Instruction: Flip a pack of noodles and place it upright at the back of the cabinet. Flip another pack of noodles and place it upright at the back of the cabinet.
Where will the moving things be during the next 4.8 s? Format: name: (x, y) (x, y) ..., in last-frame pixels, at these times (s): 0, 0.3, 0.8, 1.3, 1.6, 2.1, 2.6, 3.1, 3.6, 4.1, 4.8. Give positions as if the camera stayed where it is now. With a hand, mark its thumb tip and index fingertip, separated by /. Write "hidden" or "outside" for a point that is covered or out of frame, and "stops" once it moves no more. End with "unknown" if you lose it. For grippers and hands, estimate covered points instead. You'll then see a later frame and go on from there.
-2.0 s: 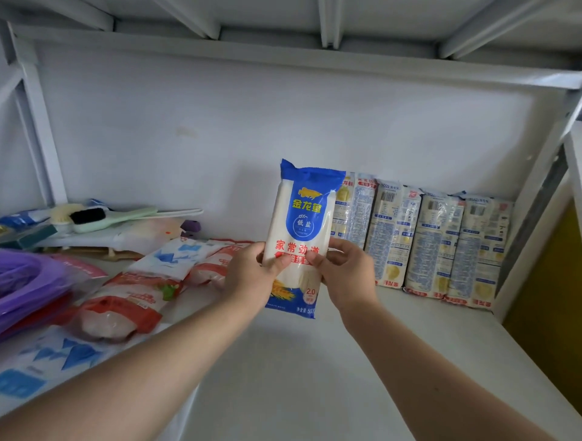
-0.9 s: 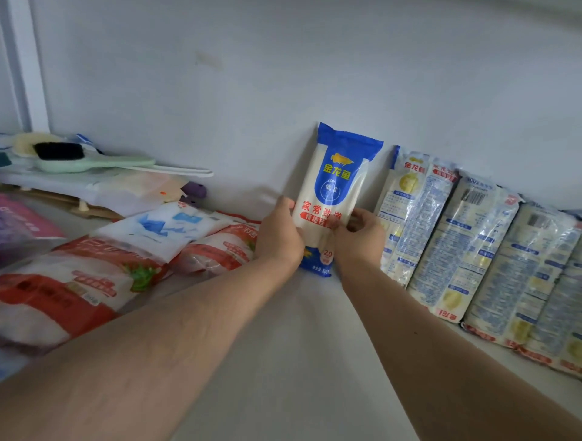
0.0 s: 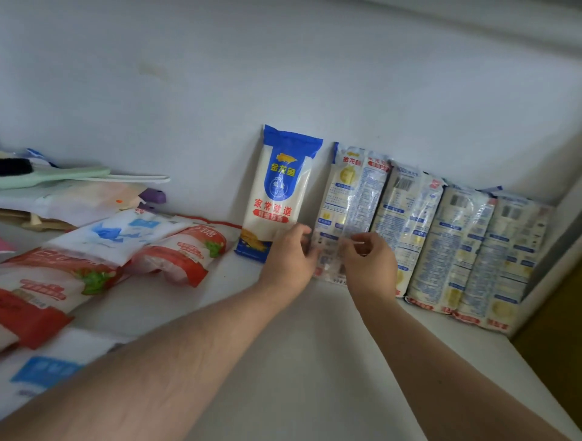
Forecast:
blue and white noodle pack: (349, 214) (350, 215) (345, 221) (353, 237) (349, 244) (364, 220) (374, 245) (350, 255) (354, 254) (350, 234) (334, 211)
left hand: (325, 247)/(314, 233) (344, 252)/(326, 239) (336, 261)/(324, 247) (330, 299)/(319, 270) (346, 312)/(332, 265) (327, 262)/(324, 261) (375, 336)/(360, 290) (318, 252)/(321, 249) (317, 250)/(323, 250) (306, 288)/(315, 230) (300, 266)/(311, 223)
right hand: (348, 236)/(350, 237) (371, 245)/(372, 244) (364, 245)/(374, 243) (357, 257)/(363, 253) (363, 258)/(370, 254) (323, 241)/(357, 216) (377, 240)/(377, 242) (382, 243)/(370, 240) (346, 271)/(353, 264) (340, 244)/(345, 241) (326, 218)/(329, 220)

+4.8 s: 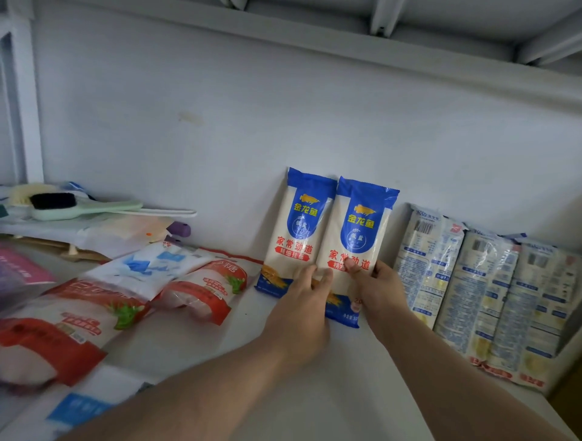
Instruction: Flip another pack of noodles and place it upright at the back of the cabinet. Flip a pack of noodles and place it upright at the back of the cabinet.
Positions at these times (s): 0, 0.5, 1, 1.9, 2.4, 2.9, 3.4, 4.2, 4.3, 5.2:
blue and white noodle pack: (427, 266) (427, 266) (427, 266) (427, 266) (418, 275) (426, 276) (441, 296) (424, 292) (421, 280) (439, 305)
left hand: (321, 307)/(332, 263) (326, 312)/(332, 267) (325, 317)/(331, 269) (402, 310)/(385, 268) (417, 307)/(398, 290) (427, 312)/(405, 286) (448, 355)/(415, 303) (427, 338)/(392, 318) (426, 327)/(398, 313) (448, 384)/(397, 337)
right hand: (346, 258)/(348, 260) (345, 261)/(348, 262) (346, 260)/(349, 263) (451, 298)/(450, 295) (468, 320)/(470, 315) (467, 308)/(468, 305) (460, 287)/(445, 286) (454, 273)/(462, 260) (441, 268)/(439, 259) (449, 276)/(425, 269)

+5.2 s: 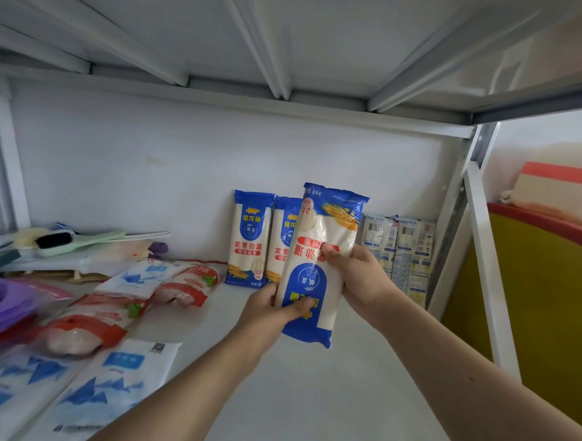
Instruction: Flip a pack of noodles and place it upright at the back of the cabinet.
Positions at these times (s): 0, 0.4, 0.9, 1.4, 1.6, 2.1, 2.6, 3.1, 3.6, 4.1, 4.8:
blue and white noodle pack: (318, 264) (319, 269) (304, 276) (304, 285) (306, 287) (301, 286) (310, 288) (297, 278) (309, 260) (316, 265) (328, 259)
left hand: (316, 298)/(302, 286) (308, 300)/(299, 291) (279, 287)/(272, 273) (295, 265)/(300, 247) (325, 235)/(324, 206) (320, 211)/(317, 206) (310, 214)/(307, 212) (298, 203)/(297, 201) (297, 273)/(283, 253) (297, 306)/(295, 286) (304, 297)/(306, 270)
right hand: (320, 247)/(315, 246) (323, 251)/(320, 252) (329, 237)/(358, 206) (297, 301)/(303, 286) (290, 298)/(297, 287) (283, 295)/(288, 285) (296, 298)/(297, 288) (292, 326)/(293, 309) (305, 306)/(305, 293) (319, 277)/(322, 269) (331, 265)/(334, 260)

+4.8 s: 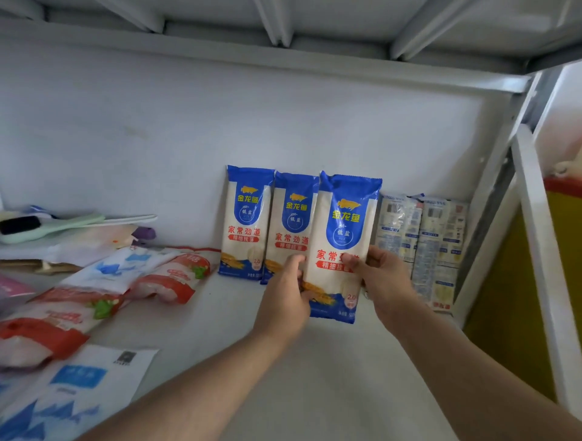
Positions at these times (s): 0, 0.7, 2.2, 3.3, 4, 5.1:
blue and white noodle pack: (339, 247) (335, 237) (337, 230) stops
blue and white noodle pack: (396, 241) (396, 241) (399, 247) (397, 251) (375, 252) (342, 277)
left hand: (309, 293)/(311, 261) (327, 285)/(323, 243) (404, 273)/(384, 256) (386, 285)/(377, 265) (376, 293)/(355, 261) (308, 254)/(332, 239)
right hand: (342, 255)/(346, 248) (340, 243)/(340, 240) (428, 275)/(433, 266) (396, 254)/(385, 255) (373, 258)/(370, 257) (345, 296)/(354, 273)

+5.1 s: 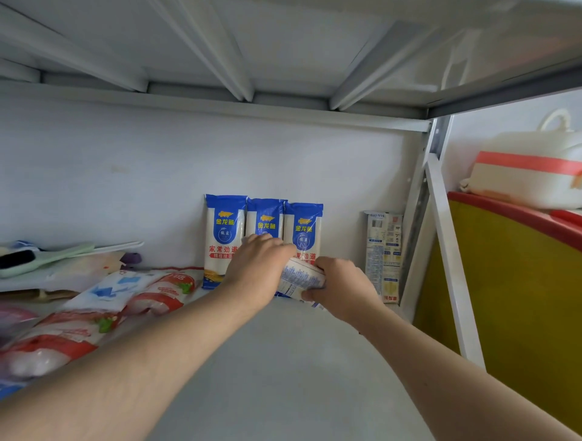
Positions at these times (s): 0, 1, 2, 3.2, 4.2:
blue and white noodle pack: (298, 277) (308, 265) (312, 252) (297, 276) (297, 287)
left hand: (274, 263)/(291, 250) (306, 299)/(300, 278) (305, 290)/(298, 262) (291, 201)/(290, 206) (297, 217)/(299, 219)
right hand: (304, 293)/(311, 275) (296, 272)/(303, 270) (290, 247)/(301, 250) (307, 265)/(303, 256) (321, 253)/(322, 240)

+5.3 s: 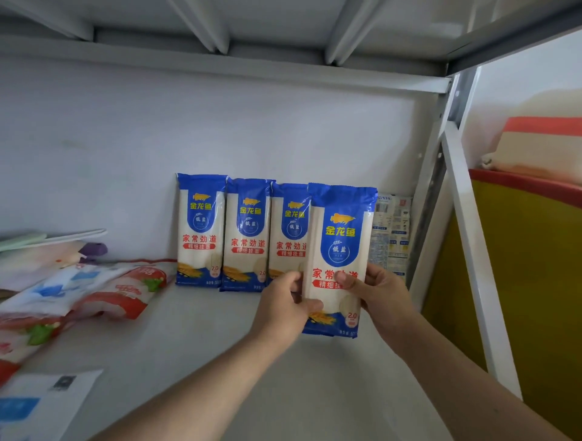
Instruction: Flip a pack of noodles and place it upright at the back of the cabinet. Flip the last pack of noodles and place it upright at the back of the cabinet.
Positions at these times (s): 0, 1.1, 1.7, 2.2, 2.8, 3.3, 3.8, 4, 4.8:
blue and white noodle pack: (337, 260) (335, 238) (330, 239) (338, 240) stops
blue and white noodle pack: (389, 244) (389, 244) (389, 244) (389, 244) (385, 247) (385, 251) (372, 237) (350, 230) (291, 246)
left hand: (323, 302)/(314, 279) (339, 296)/(330, 253) (338, 300)/(326, 255) (337, 305)/(325, 257) (340, 304)/(326, 262) (338, 309)/(327, 269) (343, 286)/(318, 252) (331, 253)/(302, 236) (286, 275)/(281, 255)
right hand: (339, 276)/(340, 265) (338, 247)/(339, 244) (335, 247)/(338, 245) (363, 253)/(363, 253) (381, 267)/(394, 265) (378, 269)/(387, 262) (365, 259)/(373, 253) (342, 258)/(349, 250) (292, 273)/(295, 264)

